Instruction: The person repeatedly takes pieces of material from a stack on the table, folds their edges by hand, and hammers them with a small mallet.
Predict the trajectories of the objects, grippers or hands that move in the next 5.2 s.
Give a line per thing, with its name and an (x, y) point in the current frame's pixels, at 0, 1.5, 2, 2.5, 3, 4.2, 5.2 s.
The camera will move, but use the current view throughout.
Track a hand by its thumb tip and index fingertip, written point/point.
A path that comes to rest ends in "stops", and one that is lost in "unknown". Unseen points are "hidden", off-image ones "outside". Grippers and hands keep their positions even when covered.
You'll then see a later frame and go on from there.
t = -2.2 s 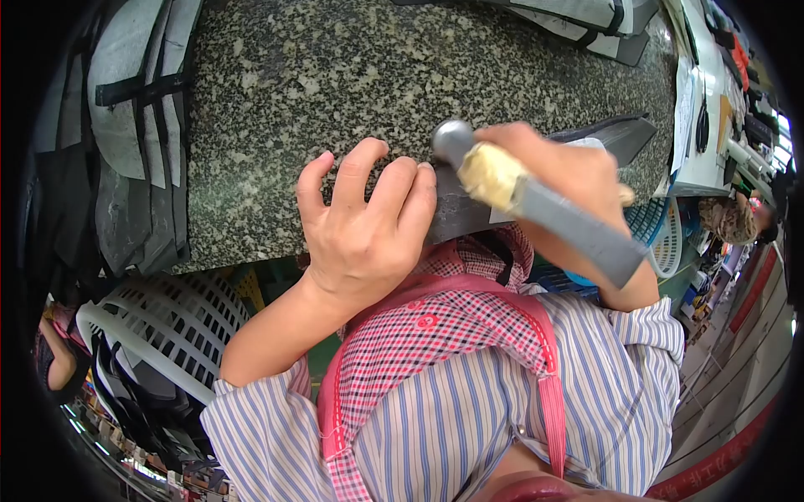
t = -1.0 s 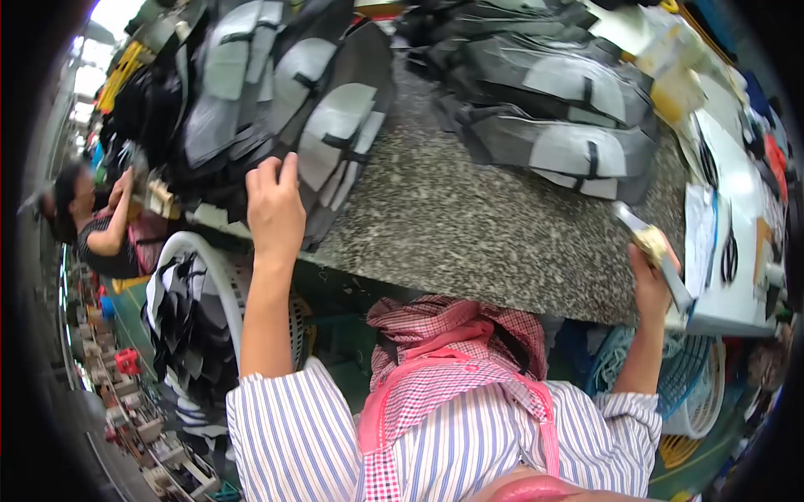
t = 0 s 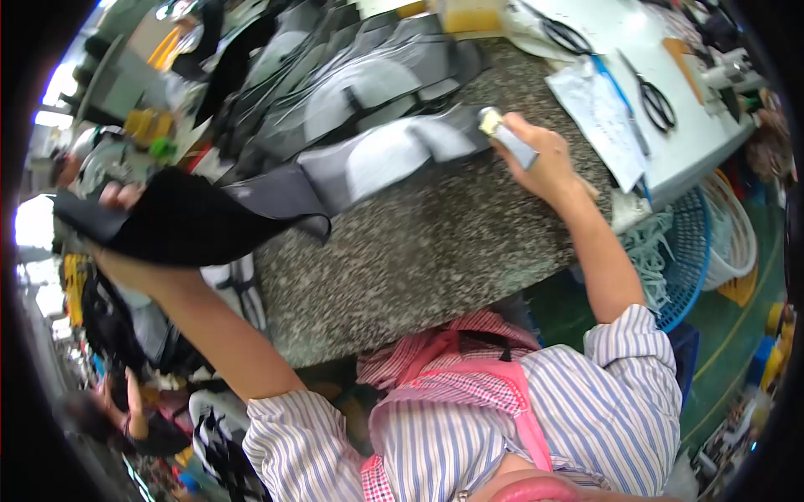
small hammer with taped head: (502, 133) (503, 265) (479, 249) (478, 255) (478, 248) (459, 257) (464, 258)
grey and black material piece: (188, 220) (404, 328) (404, 329) (408, 332) (425, 329) (429, 329) (435, 306)
left hand: (91, 219)/(110, 196) (436, 259)/(438, 245) (429, 264)/(434, 245) (423, 271)/(432, 256) (426, 274)/(429, 260) (416, 297)/(420, 283) (421, 277)/(421, 262)
right hand: (498, 143)/(505, 129) (495, 284)/(494, 255) (472, 269)/(476, 246) (466, 276)/(474, 247) (468, 269)/(471, 242) (452, 277)/(458, 257) (466, 268)/(465, 249)

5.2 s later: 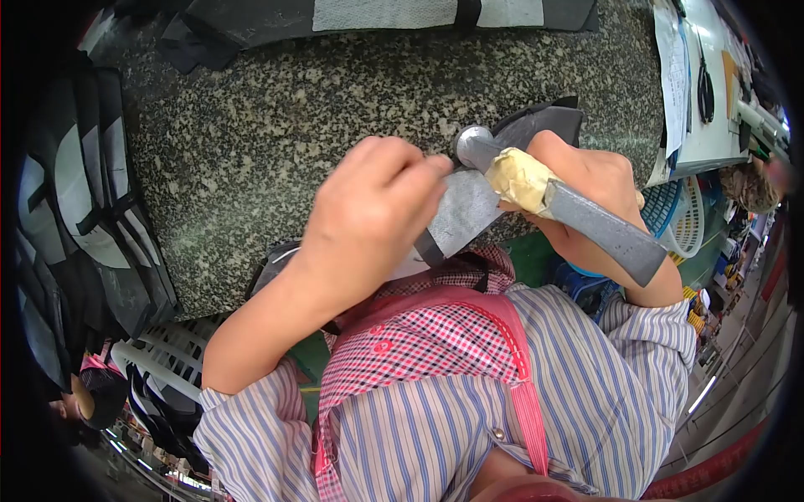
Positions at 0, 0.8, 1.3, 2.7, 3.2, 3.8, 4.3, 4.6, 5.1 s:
small hammer with taped head: (524, 182) (498, 214) (483, 209) (481, 207) (508, 203) (441, 258) (424, 238) (401, 268) (404, 252)
grey and black material piece: (433, 232) (438, 237) (422, 244) (445, 239) (467, 228) (468, 197) (450, 211) (438, 198) (445, 198)
left hand: (430, 190)/(442, 167) (409, 227)/(414, 205) (380, 232)/(383, 214) (367, 247)/(378, 232) (373, 237)/(390, 219) (337, 240)/(355, 226) (319, 233)/(316, 222) (318, 239)/(320, 226) (323, 246)/(317, 236)
right hand: (519, 197)/(535, 170) (475, 230)/(498, 206) (471, 230)/(489, 200) (462, 230)/(482, 204) (485, 222)/(508, 201) (448, 260)/(448, 233) (428, 258)/(433, 230) (402, 273)/(412, 245) (404, 267)/(408, 241)

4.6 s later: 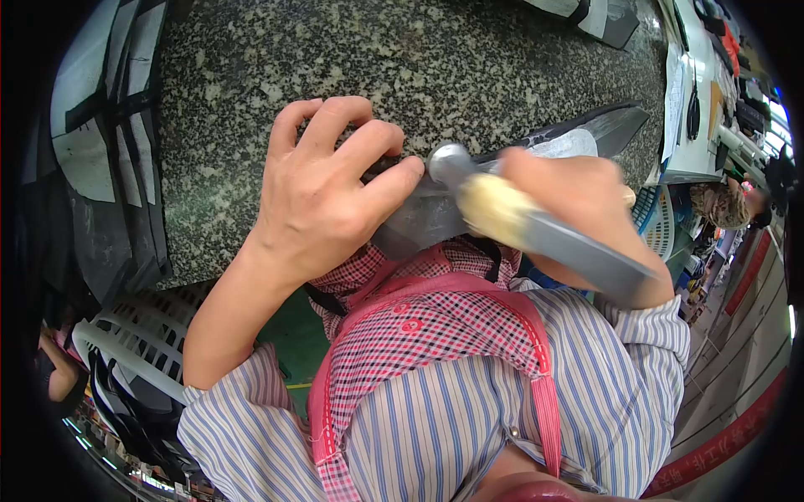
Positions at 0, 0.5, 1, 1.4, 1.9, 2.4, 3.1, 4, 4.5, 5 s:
small hammer with taped head: (500, 210) (497, 197) (496, 198) (455, 213) (675, 202) (661, 167) (655, 109) (605, 151) (600, 120) (584, 137)
grey and black material piece: (534, 151) (539, 152) (491, 192) (520, 184) (568, 46) hidden hidden hidden hidden hidden
grey and black material piece: (580, 11) (580, 11) (580, 11) (580, 11) (580, 11) (580, 11) (502, 205) (453, 185) (462, 177) (486, 190)
left hand: (388, 181)/(406, 162) (389, 192)/(395, 175) (399, 197)/(400, 185) (387, 206)/(359, 205) (441, 136)/(574, 54) unknown
right hand: (496, 218)/(519, 185) (489, 216)/(507, 184) (478, 199)/(500, 176) (450, 220)/(478, 178) (649, 204)/(655, 173) (639, 180)/(639, 158) (649, 122)/(640, 96) (591, 173)/(606, 152) (586, 142)/(607, 118) (571, 149)/(589, 125)

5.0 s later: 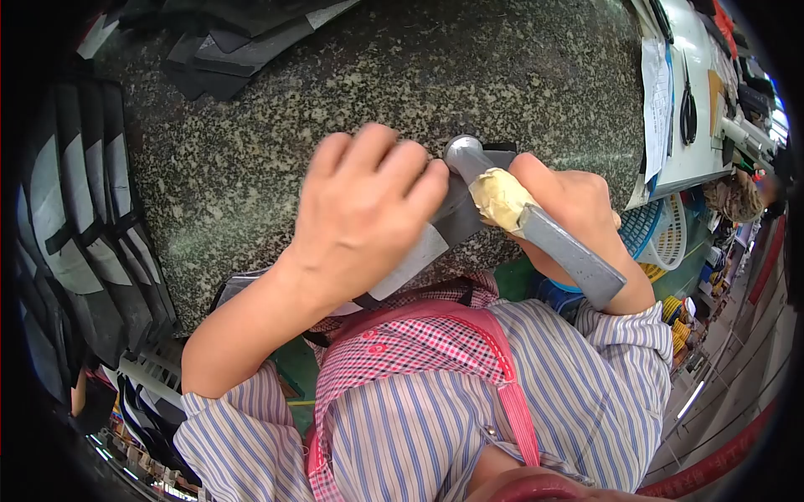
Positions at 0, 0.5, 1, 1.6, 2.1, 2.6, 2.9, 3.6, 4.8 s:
small hammer with taped head: (505, 201) (500, 189) (502, 181) (485, 222) (578, 150) (519, 179) (494, 211) (521, 235) (437, 254)
grey and black material piece: (392, 274) (393, 270) (397, 264) (408, 262) (427, 241) (424, 239) (426, 246) (423, 245) (400, 265)
left hand: (408, 196)/(427, 166) (402, 204)/(417, 182) (398, 218)/(412, 193) (384, 245)/(399, 217) (415, 194)/(432, 177) (409, 203)/(421, 182) (407, 210)/(414, 196) (387, 234)/(397, 218) (347, 268)/(352, 259)
right hand: (491, 215)/(508, 187) (485, 210)/(512, 192) (484, 212)/(507, 181) (458, 240)/(477, 212) (527, 166)/(550, 143) (492, 202)/(520, 178) (492, 222)/(504, 197) (469, 233)/(500, 210) (432, 266)/(439, 246)

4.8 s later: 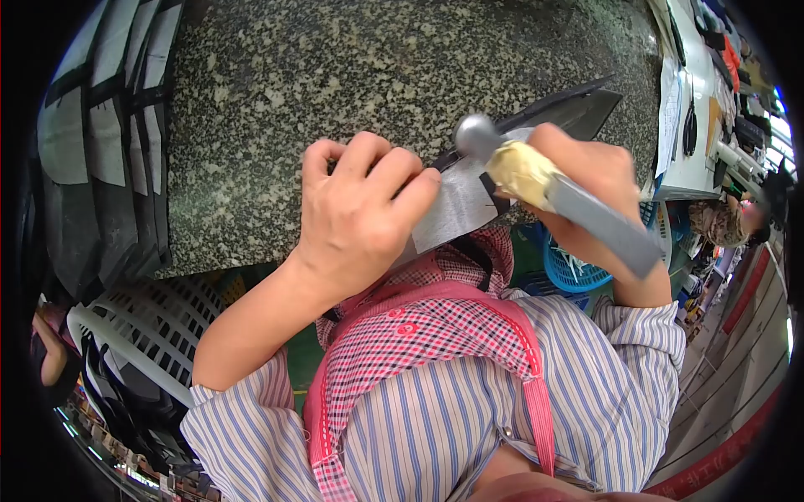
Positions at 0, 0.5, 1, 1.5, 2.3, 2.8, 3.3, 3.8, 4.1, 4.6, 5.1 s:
small hammer with taped head: (526, 176) (547, 149) (536, 187) (512, 184) (477, 187) (481, 178) (462, 210) (461, 172) (443, 191) (640, 132) (635, 73)
grey and black material piece: (477, 191) (500, 190) (506, 185) (511, 175) (465, 191) (458, 195) (457, 184) (448, 211) (455, 201) (536, 181) hidden
left hand: (413, 192)/(427, 179) (414, 196)/(436, 175) (425, 188)/(447, 166) (396, 188)/(404, 176) (370, 184)/(380, 161) (369, 189)/(372, 170) (365, 203)/(367, 181) (369, 203)/(372, 193) (363, 217)/(354, 192) (471, 205)/(509, 169) unknown
right hand: (515, 191)/(535, 164) (512, 184)/(545, 150) (511, 211)/(540, 182) (504, 202)/(529, 179) (474, 213)/(495, 182) (467, 205)/(501, 170) (448, 221)/(476, 193) (445, 190)/(470, 160) (427, 216)/(462, 182) (604, 136)/(612, 110) (632, 83)/(643, 72)

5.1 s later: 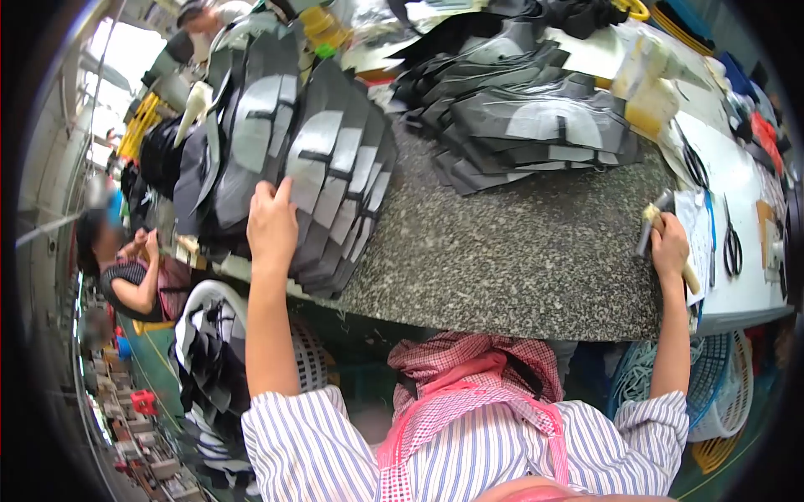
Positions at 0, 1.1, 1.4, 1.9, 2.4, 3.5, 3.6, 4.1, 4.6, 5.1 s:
small hammer with taped head: (655, 220) (655, 220) (655, 220) (655, 220) (655, 220) (593, 311) (590, 316) (586, 311) (589, 304) (592, 306)
grey and black material piece: (446, 38) (446, 38) (446, 38) (468, 36) (526, 228) (501, 320) (499, 319) (531, 319) (533, 315) (517, 315)
stack of grey and black material pieces: (528, 119) (534, 123) (534, 138) (541, 128) (518, 172) stops
left hand: (293, 209)/(286, 181) (506, 70)/(502, 55) (511, 79)/(511, 66) (434, 13)/outside (535, 254)/(565, 232) (548, 278)/(561, 267) (550, 278)/(562, 266) (556, 284)/(570, 274) (554, 285)/(566, 268) (555, 283)/(560, 267)
right hand: (655, 230)/(660, 216) (584, 200)/(588, 138) (571, 231)/(591, 173) (575, 224)/(589, 169) (615, 206)/(630, 180) (592, 323)/(591, 289) (588, 325)/(587, 288) (582, 329)/(591, 284) (587, 325)/(602, 280) (584, 316)/(592, 280)

